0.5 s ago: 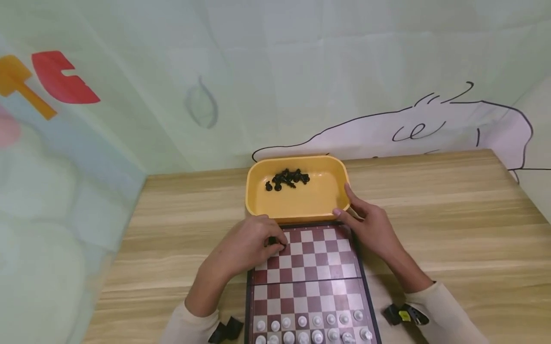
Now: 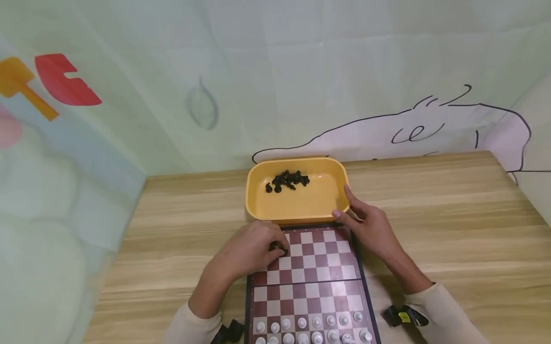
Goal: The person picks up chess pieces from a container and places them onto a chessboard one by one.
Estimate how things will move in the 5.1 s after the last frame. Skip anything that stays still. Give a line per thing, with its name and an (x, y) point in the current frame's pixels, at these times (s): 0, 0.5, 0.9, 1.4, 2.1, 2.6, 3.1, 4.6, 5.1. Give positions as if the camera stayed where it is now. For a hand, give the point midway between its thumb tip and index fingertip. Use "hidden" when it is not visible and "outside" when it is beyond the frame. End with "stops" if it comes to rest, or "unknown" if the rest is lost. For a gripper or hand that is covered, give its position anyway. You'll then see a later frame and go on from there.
left hand: (277, 250) (277, 249) (277, 249) (277, 250) (272, 239) (262, 225) (253, 206) (266, 183) (270, 184)

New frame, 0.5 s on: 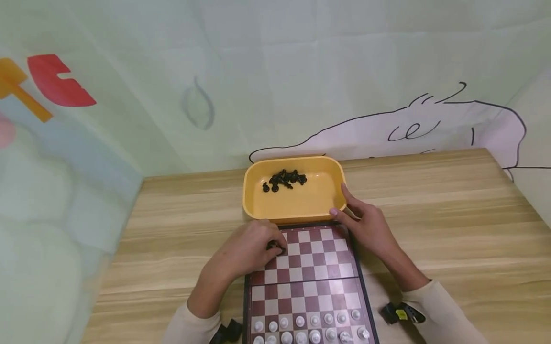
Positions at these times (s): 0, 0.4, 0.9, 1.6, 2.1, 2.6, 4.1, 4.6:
left hand: (274, 249) (274, 248) (274, 249) (270, 239) (258, 224) (250, 205) (263, 183) (267, 184)

